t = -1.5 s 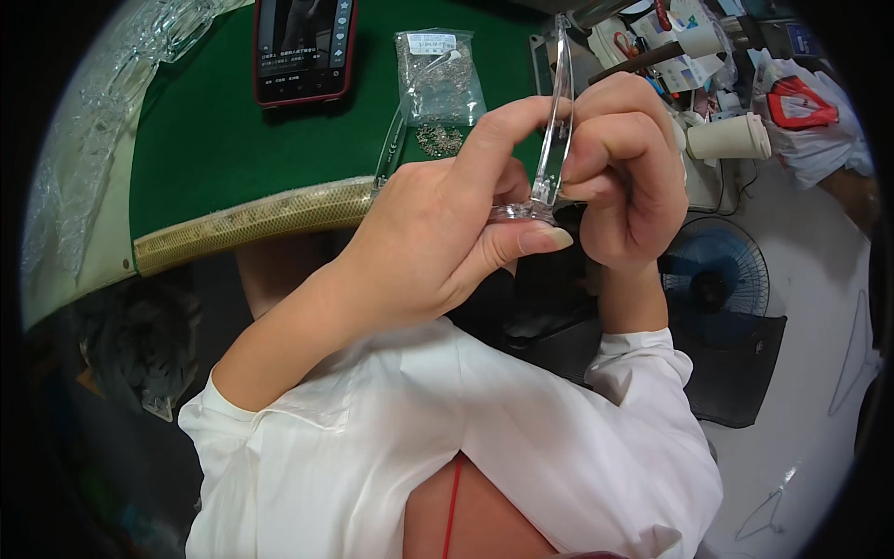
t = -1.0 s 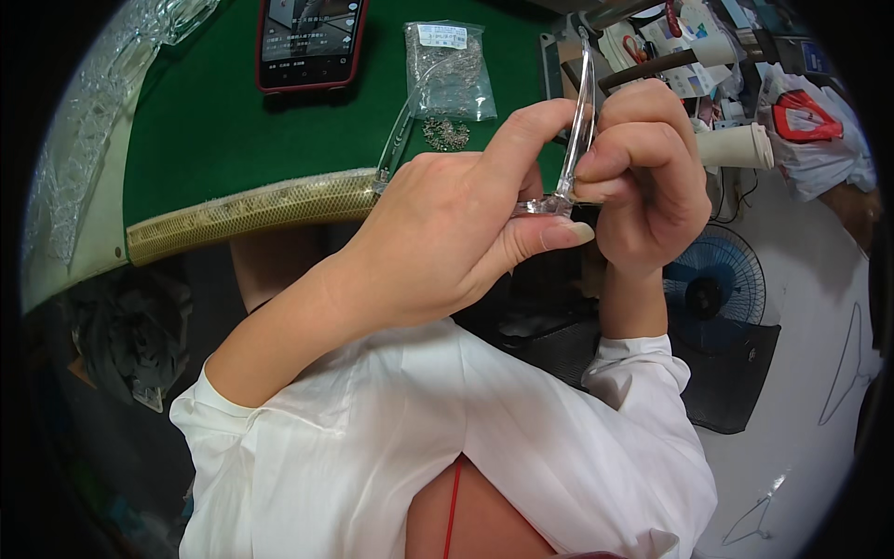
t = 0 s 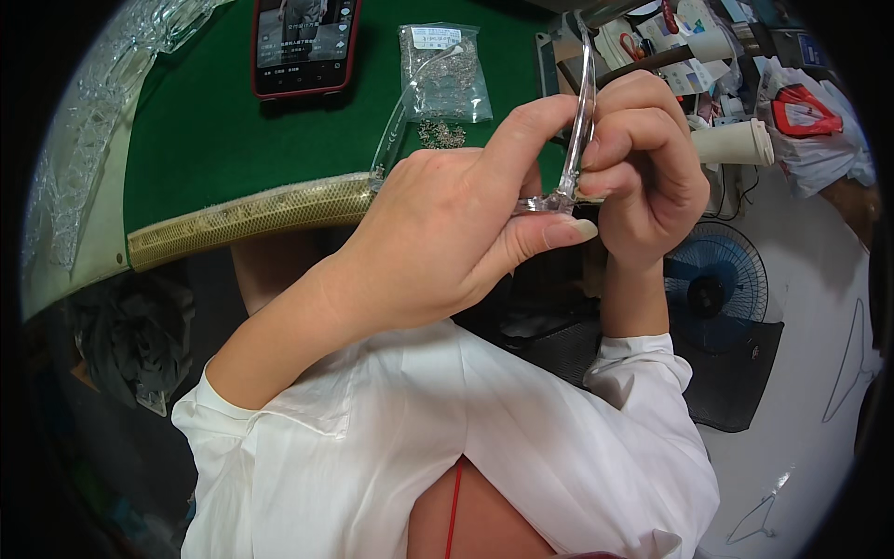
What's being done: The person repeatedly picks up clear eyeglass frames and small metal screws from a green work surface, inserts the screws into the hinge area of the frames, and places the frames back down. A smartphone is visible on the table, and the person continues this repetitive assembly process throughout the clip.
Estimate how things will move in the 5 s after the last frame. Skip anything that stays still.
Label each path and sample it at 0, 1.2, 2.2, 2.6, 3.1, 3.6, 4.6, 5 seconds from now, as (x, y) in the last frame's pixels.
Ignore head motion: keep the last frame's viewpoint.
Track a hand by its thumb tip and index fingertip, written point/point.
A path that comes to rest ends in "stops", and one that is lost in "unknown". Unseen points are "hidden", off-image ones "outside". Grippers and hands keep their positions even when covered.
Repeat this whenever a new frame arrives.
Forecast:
clear eyeglass frame: (535, 203) (606, 102) (674, 44) (670, 44) (90, 342) (62, 263) hidden hidden
left hand: (555, 229)/(562, 102) (601, 134)/(596, 84) (675, 83)/(651, 79) (674, 87)/(655, 83) (76, 358)/(93, 325) (49, 277)/(69, 246) (73, 243)/(73, 164) unknown
right hand: (563, 174)/(586, 142) (648, 104)/(625, 81) unknown

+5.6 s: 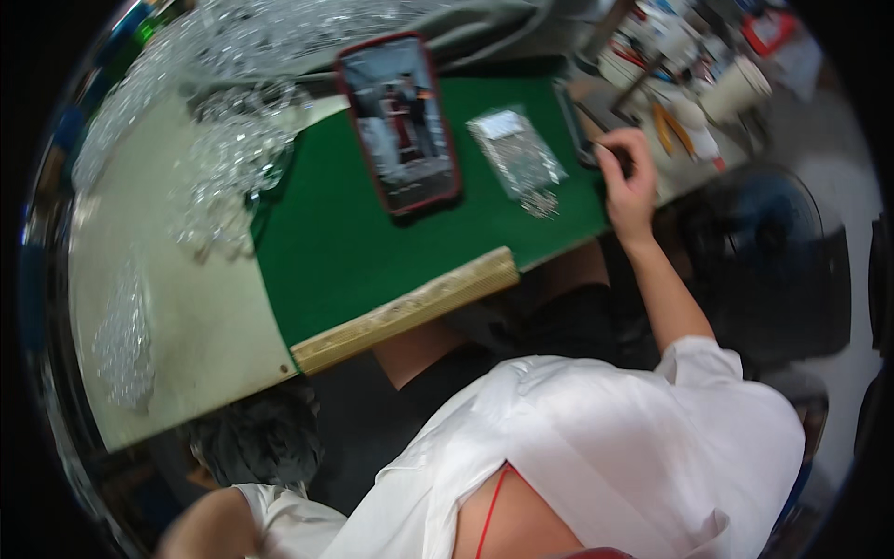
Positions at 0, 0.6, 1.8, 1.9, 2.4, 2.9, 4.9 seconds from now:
clear eyeglass frame: hidden hidden hidden hidden hidden (150, 146) (572, 258)
left hand: (98, 359)/(72, 311) (466, 359)/(513, 319) (374, 514)/(333, 431) (115, 469)/(84, 376) (214, 121)/(212, 135) (125, 125)/(147, 111) (606, 278)/(577, 173)
right hand: (603, 151)/(605, 148) (587, 152)/(592, 148) (588, 150)/(591, 147) (591, 151)/(593, 147) (591, 154)/(595, 151) (564, 224)/(551, 193) (633, 211)/(628, 196)

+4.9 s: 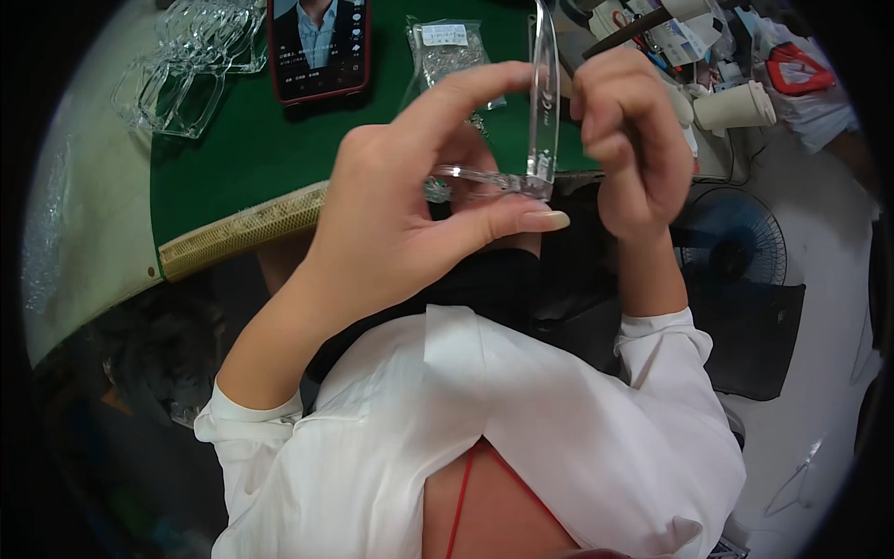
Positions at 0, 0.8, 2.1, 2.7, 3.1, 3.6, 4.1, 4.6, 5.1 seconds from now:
clear eyeglass frame: (482, 179) (514, 178) (516, 167) (519, 161) (529, 152) (635, 44) (667, 18) (671, 18) (329, 223)
left hand: (524, 220)/(517, 73) (551, 226)/(555, 93) (560, 228)/(565, 97) (563, 228)/(565, 99) (558, 201)/(573, 72) (635, 74)/(638, 61) (663, 44)/(660, 38) (666, 41)/(666, 32) (207, 110)/(173, 2)
right hand: (583, 136)/(582, 122) (570, 161)/(588, 136) (573, 178)/(587, 144) (576, 168)/(597, 139) (586, 144)/(611, 110) (681, 51)/(666, 30) unknown

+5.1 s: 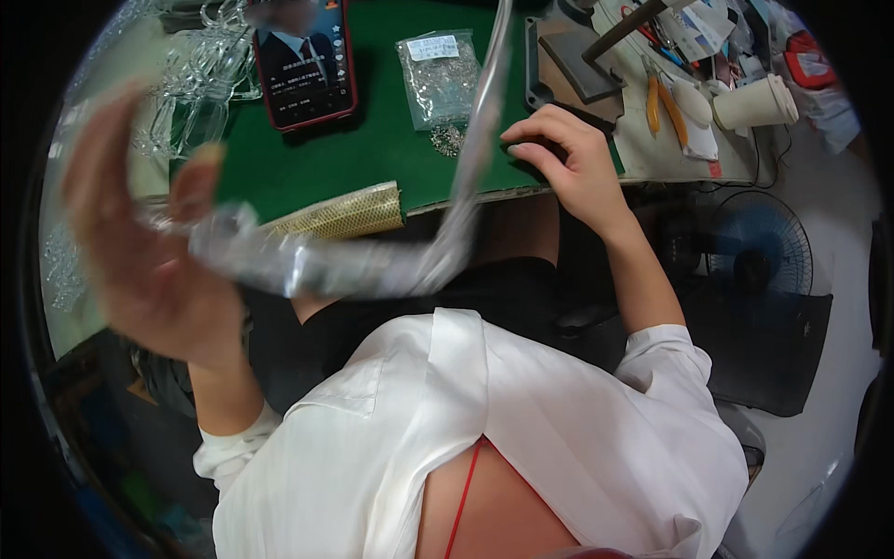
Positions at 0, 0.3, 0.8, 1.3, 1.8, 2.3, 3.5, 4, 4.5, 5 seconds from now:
clear eyeglass frame: (286, 259) (232, 305) (253, 285) (290, 261) (455, 205) (523, 205) (524, 200) (521, 204) (524, 200) (525, 195)
left hand: (179, 178)/(133, 99) (137, 310)/(159, 204) (246, 317)/(239, 138) (271, 293)/(237, 115) (490, 231)/(473, 92) (546, 222)/(537, 110) (563, 221)/(541, 115) (552, 219)/(534, 104) (556, 219)/(536, 100) (562, 216)/(538, 103)
right hand: (525, 147)/(518, 135) (491, 159)/(495, 146) (500, 148)/(494, 144) (487, 154)/(500, 149) (550, 127)/(549, 127) (541, 186)/(555, 157) (547, 168)/(561, 149) (543, 170)/(559, 144) (543, 172)/(558, 137) (545, 172)/(561, 135)

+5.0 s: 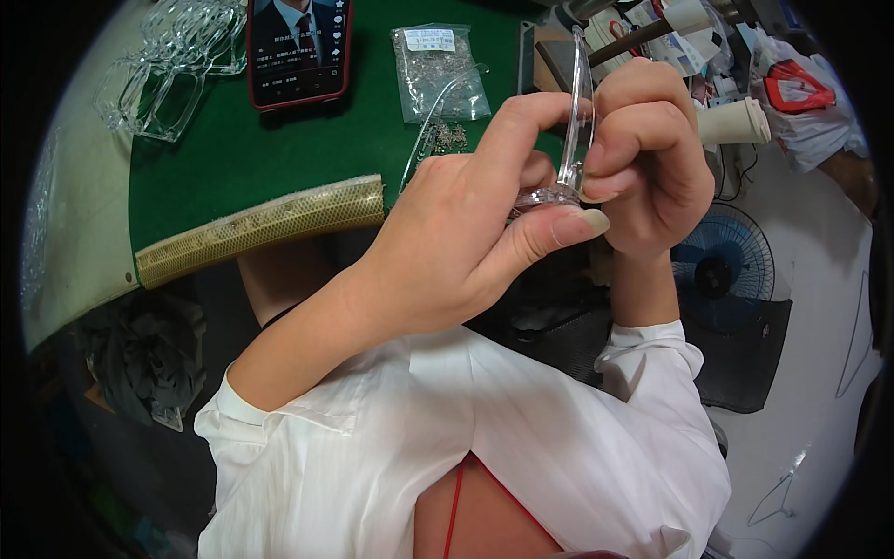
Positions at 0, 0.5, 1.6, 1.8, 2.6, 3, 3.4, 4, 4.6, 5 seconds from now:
clear eyeglass frame: (535, 197) (536, 199) (550, 182) (551, 180) (559, 144) (644, 75) (663, 32) (655, 28) (64, 241) (86, 199)
left hand: (575, 222)/(553, 106) (580, 219)/(556, 98) (606, 210)/(573, 90) (608, 209)/(569, 86) (619, 169)/(570, 39) (620, 100)/(603, 86) (655, 65)/(630, 59) (660, 61)/(632, 56) (54, 255)/(73, 243) outside/(158, 4)
right hand: (569, 176)/(586, 142) (582, 199)/(620, 132) (592, 172)/(614, 139) (593, 167)/(617, 136) (602, 138)/(592, 109) (694, 74)/(672, 55) (713, 40)/(711, 34) unknown

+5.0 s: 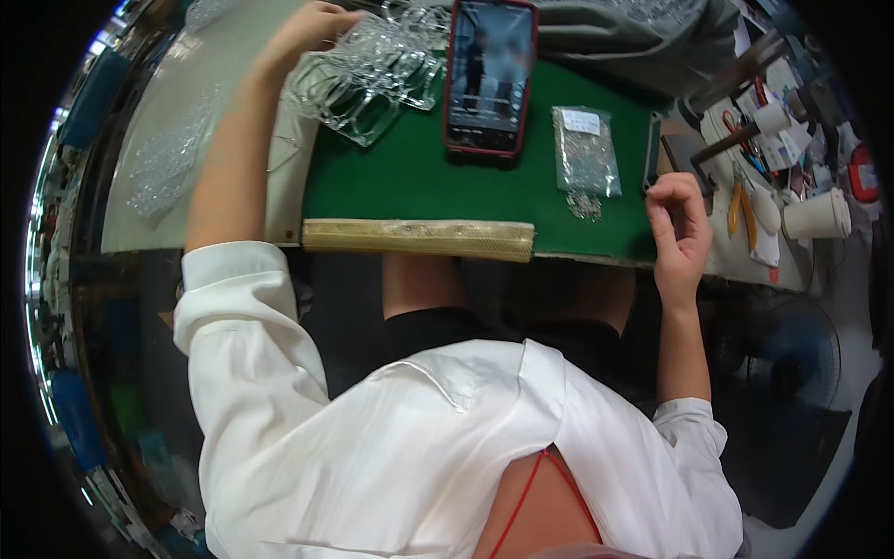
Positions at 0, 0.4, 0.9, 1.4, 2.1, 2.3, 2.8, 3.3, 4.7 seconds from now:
clear eyeglass frame: hidden hidden (425, 167) (467, 148) (551, 190) (562, 190) (580, 210) (635, 247) (631, 253)
right hand: (654, 204)/(656, 196) (620, 225)/(619, 213) (612, 222)/(613, 213) (603, 218)/(605, 209) (612, 224)/(621, 217) (604, 218)/(616, 212) (620, 212)/(625, 208) (690, 231)/(699, 218) (688, 234)/(695, 225)

